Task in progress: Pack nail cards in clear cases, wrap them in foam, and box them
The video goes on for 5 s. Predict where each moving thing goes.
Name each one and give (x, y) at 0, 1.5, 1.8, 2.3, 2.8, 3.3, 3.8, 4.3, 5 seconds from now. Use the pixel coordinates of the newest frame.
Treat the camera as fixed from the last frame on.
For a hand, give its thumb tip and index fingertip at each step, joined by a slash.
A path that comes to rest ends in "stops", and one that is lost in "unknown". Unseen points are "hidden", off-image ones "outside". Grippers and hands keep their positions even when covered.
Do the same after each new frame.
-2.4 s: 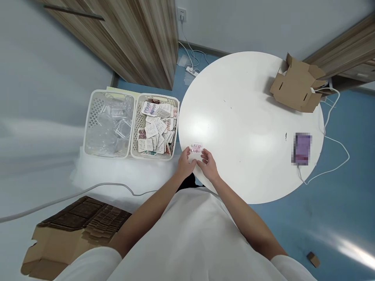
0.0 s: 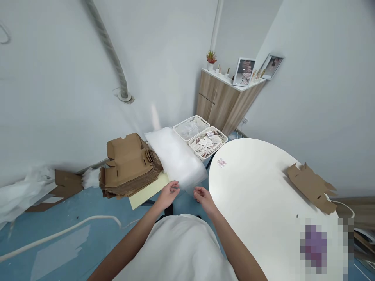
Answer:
clear hinged plastic case: hidden (179, 130) (180, 129) (180, 132) (185, 172) (227, 201) (270, 224) (273, 225) (275, 219)
left hand: (181, 189)/(179, 184) (176, 132)/(177, 128) (176, 132)/(177, 128) (177, 136)/(178, 130) (182, 168)/(183, 164) (218, 198)/(216, 195) (261, 233)/(253, 226) (262, 218)/(257, 216) (262, 224)/(269, 207)
right hand: (195, 193)/(194, 189) (181, 134)/(181, 133) (179, 134)/(180, 133) (184, 139)/(187, 136) (191, 179)/(197, 172) (234, 210)/(237, 204) (275, 237)/(272, 232) (282, 231)/(277, 225) (277, 229)/(275, 224)

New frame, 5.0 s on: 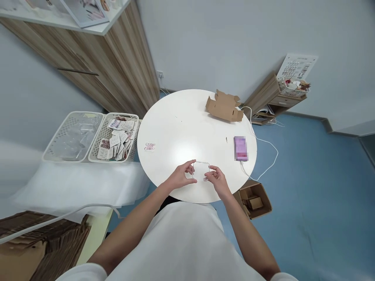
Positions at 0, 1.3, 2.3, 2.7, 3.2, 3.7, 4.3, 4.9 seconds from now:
clear hinged plastic case: (201, 171) (210, 168) (198, 167) stops
left hand: (196, 182)/(197, 161) (205, 177)/(204, 171) (195, 177)/(192, 172) (194, 178)/(191, 171) (193, 180)/(191, 173) (146, 160)/(146, 153) (145, 152)/(148, 142) (145, 154)/(147, 143)
right hand: (208, 174)/(209, 167) (217, 171)/(214, 162) (207, 179)/(208, 170) (205, 181)/(206, 172) (206, 180)/(208, 172) (172, 164)/(174, 156) (153, 153)/(155, 143) (154, 155)/(154, 144)

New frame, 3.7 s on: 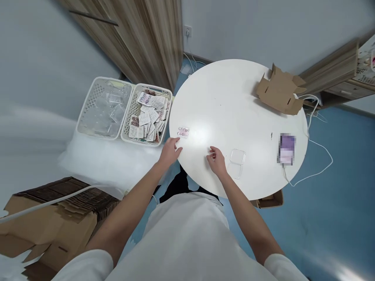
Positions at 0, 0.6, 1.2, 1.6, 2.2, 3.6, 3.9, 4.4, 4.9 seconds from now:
pink press-on nail card: (183, 133) (182, 132) (184, 135) (216, 158) (238, 172) (239, 179) (238, 186) (237, 197) (236, 195)
clear hinged plastic case: (236, 163) (236, 163) (236, 163) (236, 163) (236, 163) (238, 170) (238, 175) (239, 185) (236, 189)
left hand: (181, 148)/(180, 139) (177, 137)/(180, 125) (178, 140)/(181, 128) (209, 163)/(213, 148) (229, 176)/(234, 164) (230, 179)/(228, 168) (228, 184)/(227, 171) (225, 192)/(225, 177) (225, 187)/(225, 177)
right hand: (208, 156)/(210, 147) (186, 140)/(188, 128) (188, 143)/(189, 130) (218, 165)/(222, 149) (237, 179)/(241, 166) (241, 187)/(246, 172) (255, 184)/(246, 173) (252, 189)/(247, 176) (247, 192)/(246, 177)

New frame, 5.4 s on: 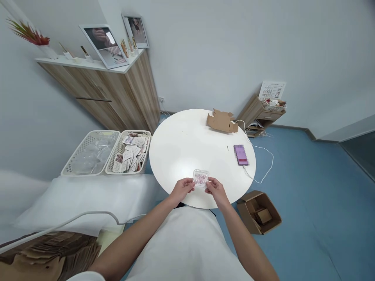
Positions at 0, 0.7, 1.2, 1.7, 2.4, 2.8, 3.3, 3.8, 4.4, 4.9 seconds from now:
pink press-on nail card: (200, 180) (213, 178) (203, 176) (169, 169) (160, 155) stops
clear hinged plastic case: (201, 178) (213, 176) (203, 175) (169, 168) (160, 154) stops
left hand: (195, 184)/(196, 183) (209, 181)/(204, 175) (202, 181)/(196, 175) (165, 173)/(162, 168) (159, 160)/(156, 154) (159, 162)/(155, 155) (157, 180)/(155, 175) (136, 212)/(131, 208) (110, 208)/(104, 203) (115, 211)/(108, 207)
right hand: (207, 182)/(206, 180) (221, 180)/(220, 173) (211, 179)/(210, 169) (172, 173)/(176, 162) (160, 162)/(165, 152) (160, 165)/(166, 153) (172, 181)/(172, 172) (157, 196)/(155, 191) (111, 207)/(109, 195) (112, 194)/(109, 186)

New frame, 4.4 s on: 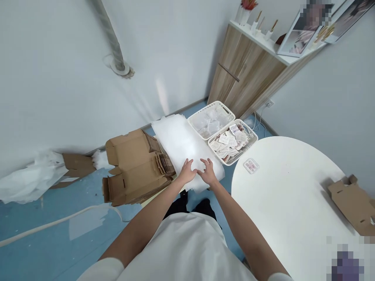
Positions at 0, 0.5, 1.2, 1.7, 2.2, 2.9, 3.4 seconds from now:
white foam sheet: (186, 148) (186, 148) (187, 150) (182, 148) (181, 146) (267, 197) (291, 235)
left hand: (196, 171)/(193, 162) (194, 174)/(191, 165) (196, 174)/(190, 164) (194, 172)/(190, 161) (196, 170)/(192, 160) (256, 212)/(244, 202) (273, 230)/(266, 215)
right hand: (197, 172)/(200, 161) (203, 163)/(204, 154) (219, 174)/(222, 168) (192, 154)/(194, 147) (204, 154)/(203, 150) (305, 236)/(310, 234) outside/(303, 273)

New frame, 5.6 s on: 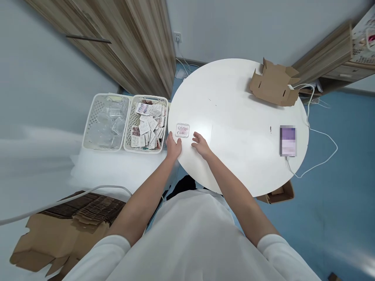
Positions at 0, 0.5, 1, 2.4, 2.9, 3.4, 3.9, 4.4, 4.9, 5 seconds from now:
pink press-on nail card: (183, 130) (199, 139) (232, 163) (225, 167) (227, 172) (227, 170) (228, 173) hidden hidden hidden
clear hinged plastic case: (183, 130) (199, 138) (232, 163) (225, 167) (227, 172) (227, 170) (228, 173) (229, 176) (228, 172) (228, 170)
white foam sheet: (220, 152) (220, 152) (220, 152) (220, 152) (229, 162) (226, 157) (230, 157) (228, 159) (232, 162) (231, 163)
left hand: (179, 140)/(172, 131) (193, 144)/(191, 137) (224, 168)/(226, 164) (221, 179)/(224, 167) (218, 174)/(223, 170) (221, 174)/(222, 171) (226, 181)/(227, 172) (226, 183)/(227, 175) (221, 175)/(223, 171) (220, 176)/(223, 172)
right hand: (192, 145)/(194, 132) (206, 151)/(207, 139) (241, 175)/(237, 164) (233, 175)/(230, 169) (226, 185)/(231, 173) (236, 179)/(231, 170) (236, 182)/(233, 173) (235, 182)/(230, 175) (246, 182)/(239, 177) (248, 187)/(240, 182)

